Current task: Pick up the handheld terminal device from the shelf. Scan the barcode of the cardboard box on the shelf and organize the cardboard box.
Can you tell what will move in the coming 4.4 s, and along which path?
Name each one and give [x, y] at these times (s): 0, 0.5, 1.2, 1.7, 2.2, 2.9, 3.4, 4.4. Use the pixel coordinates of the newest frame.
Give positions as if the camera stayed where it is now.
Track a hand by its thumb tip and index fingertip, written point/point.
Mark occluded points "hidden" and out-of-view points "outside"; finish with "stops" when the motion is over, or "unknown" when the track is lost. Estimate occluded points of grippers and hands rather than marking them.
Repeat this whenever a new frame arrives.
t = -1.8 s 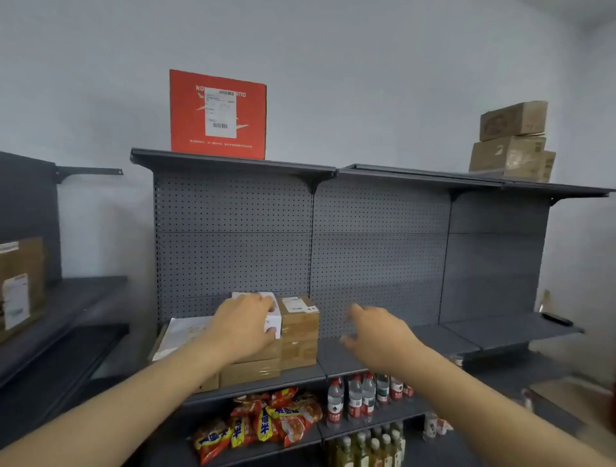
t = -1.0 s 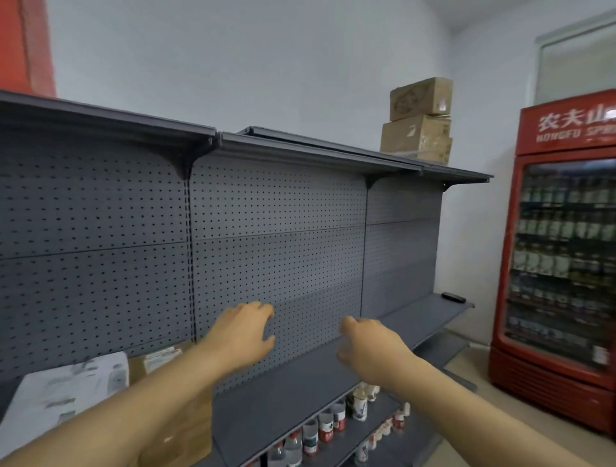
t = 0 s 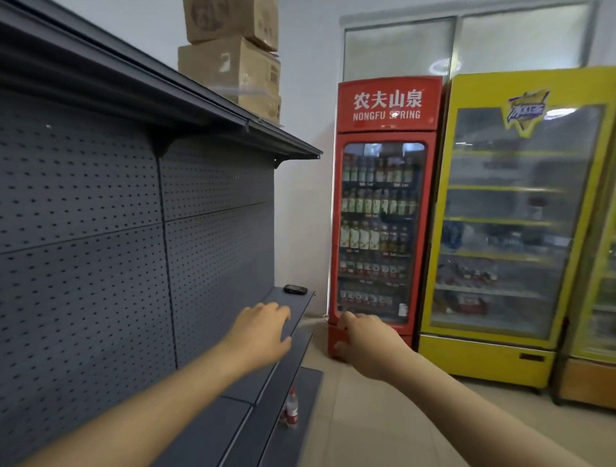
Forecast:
black handheld terminal: [295, 289] [295, 289] [295, 289] [295, 289] [295, 289] [294, 289] [295, 284] [282, 269]
left hand: [294, 332]/[290, 313] [303, 273]/[302, 265] [317, 254]/[314, 253] [304, 261]/[302, 259] [294, 277]/[288, 278] [289, 289]/[282, 291] [288, 285]/[281, 287] [286, 275]/[276, 276]
right hand: [338, 338]/[339, 322] [329, 278]/[332, 269] [335, 255]/[335, 254] [320, 259]/[320, 257] [308, 277]/[308, 275] [298, 291]/[299, 288] [298, 284]/[299, 288] [294, 270]/[282, 273]

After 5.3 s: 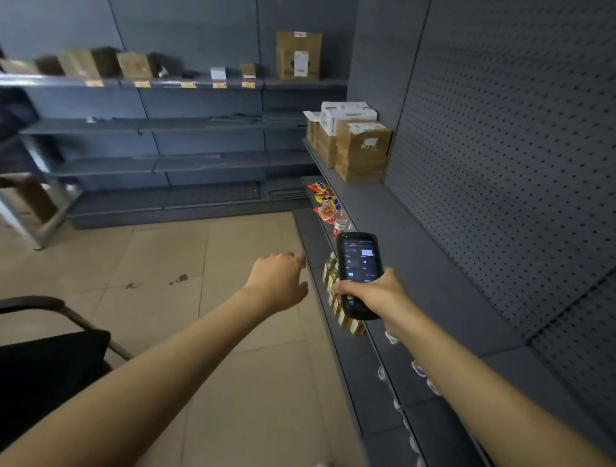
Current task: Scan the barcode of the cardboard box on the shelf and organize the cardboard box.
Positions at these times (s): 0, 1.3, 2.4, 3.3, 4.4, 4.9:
black handheld terminal: [361, 274] [300, 145] [345, 128] [350, 127] [339, 137] [327, 117]
taped cardboard box with two handwritten stickers: [364, 142] [364, 142] [364, 142] [360, 140] [348, 143] [353, 136]
left hand: [310, 279]/[306, 258] [277, 145]/[279, 141] [335, 121]/[341, 120] [342, 126]/[356, 121] [324, 121]/[337, 138] [324, 119]/[340, 126]
right hand: [331, 286]/[361, 273] [284, 143]/[303, 150] [335, 126]/[345, 133] [341, 125]/[350, 131] [327, 135]/[342, 141] [317, 110]/[332, 124]

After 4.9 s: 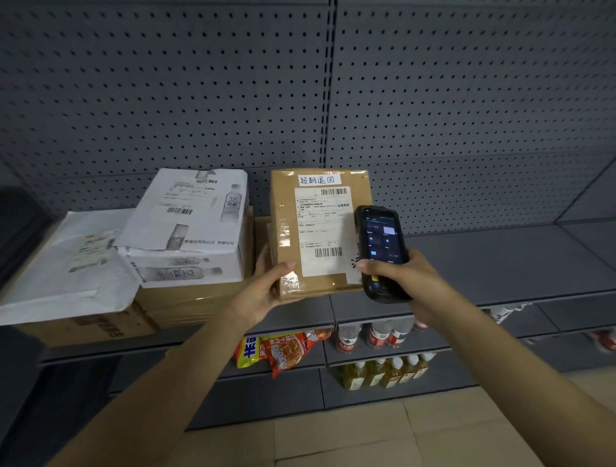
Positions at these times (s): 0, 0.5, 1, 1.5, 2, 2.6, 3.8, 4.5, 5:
black handheld terminal: [383, 252] [388, 275] [353, 317] [349, 341] [351, 340] [357, 332] [426, 280] [453, 250] [439, 250]
taped cardboard box with two handwritten stickers: [321, 232] [324, 197] [314, 199] [315, 208] [313, 224] [316, 221] [394, 234] [414, 241] [407, 234]
left hand: [298, 266]/[280, 243] [297, 252]/[280, 212] [280, 256]/[261, 199] [280, 267]/[272, 213] [280, 278]/[272, 224] [285, 271]/[273, 224] [370, 257]/[361, 249] [406, 242]/[395, 251] [396, 246]/[388, 253]
right hand: [353, 268]/[375, 252] [376, 297]/[345, 279] [331, 353]/[307, 335] [328, 374]/[314, 346] [332, 375]/[308, 336] [338, 365]/[314, 334] [402, 306]/[410, 269] [439, 261]/[445, 246] [425, 259]/[432, 246]

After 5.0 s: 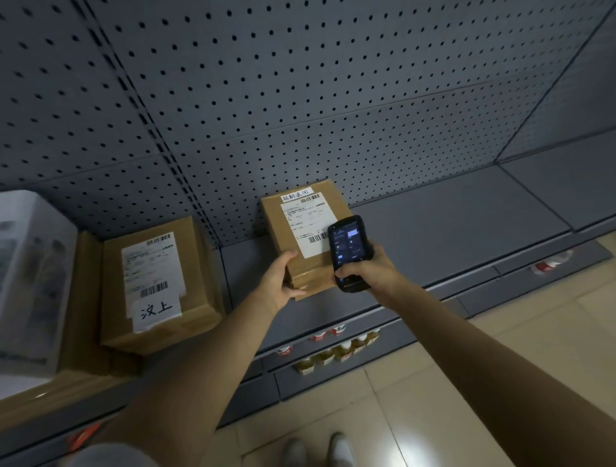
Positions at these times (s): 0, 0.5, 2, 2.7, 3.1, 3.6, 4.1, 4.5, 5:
black handheld terminal: [352, 253] [259, 255] [248, 337] [261, 355] [241, 413] hidden hidden hidden hidden
taped cardboard box with two handwritten stickers: [310, 237] [304, 291] stops
cardboard box labeled 汶上: [161, 284] [161, 284] [206, 318] [197, 313] [141, 229] [101, 215] [78, 224] [80, 231] [79, 228]
left hand: [302, 251]/[297, 256] [212, 283]/[205, 271] [165, 341]/[153, 361] [170, 389]/[174, 363] [85, 381]/[62, 299] outside outside outside outside
right hand: [330, 277]/[346, 243] [242, 285]/[250, 252] [232, 376]/[246, 323] [242, 412]/[258, 334] outside/[186, 388] unknown

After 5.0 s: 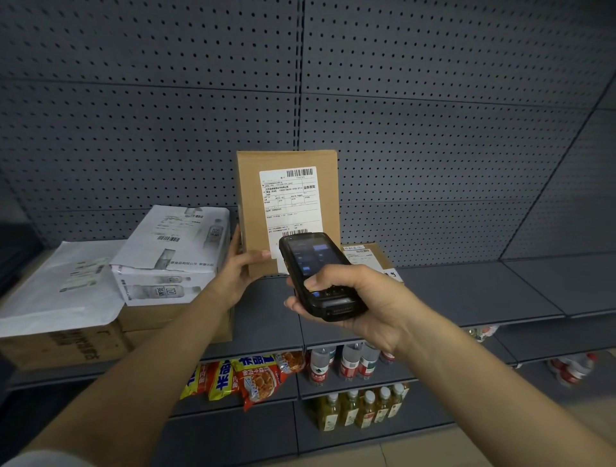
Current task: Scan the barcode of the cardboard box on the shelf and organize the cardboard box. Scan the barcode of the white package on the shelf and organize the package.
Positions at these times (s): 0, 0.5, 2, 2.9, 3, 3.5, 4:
black handheld terminal: [321, 274] [316, 273] [407, 236] [385, 220] [363, 219] [227, 239] [212, 248]
cardboard box labeled 汶上: [289, 213] [288, 215] [369, 243] stops
left hand: [273, 259]/[260, 224] [269, 256]/[259, 227] [369, 240]/[368, 252] [337, 238]/[322, 248] [320, 242]/[309, 245] [166, 222]/[174, 219] [144, 243]/[153, 247]
right hand: [302, 292]/[290, 276] [296, 290]/[286, 275] [396, 249]/[400, 234] [371, 233]/[385, 214] [349, 231]/[361, 214] [216, 242]/[214, 242] [197, 254]/[199, 250]

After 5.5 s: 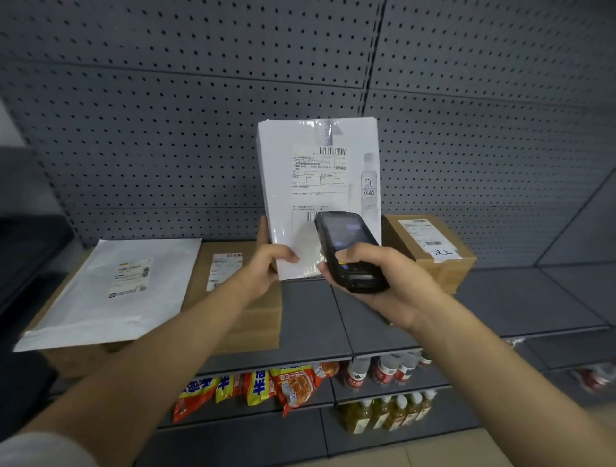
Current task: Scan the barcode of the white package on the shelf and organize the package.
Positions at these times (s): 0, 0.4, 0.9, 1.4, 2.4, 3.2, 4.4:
black handheld terminal: [350, 250] [363, 266] [358, 263] [356, 261] [356, 265] [393, 301] [397, 307]
white box package with bottle print: [321, 197] [330, 206] [316, 202] [318, 209] [328, 220] [340, 286] [350, 294]
left hand: [297, 265]/[285, 221] [303, 272]/[293, 224] [298, 269]/[290, 228] [298, 270]/[290, 230] [309, 266]/[307, 238] [336, 290]/[332, 292] [337, 300]/[334, 304]
right hand: [335, 257]/[332, 255] [347, 276]/[343, 271] [341, 273]/[336, 272] [344, 270]/[335, 270] [340, 277]/[335, 257] [381, 314]/[383, 301] [385, 313]/[387, 308]

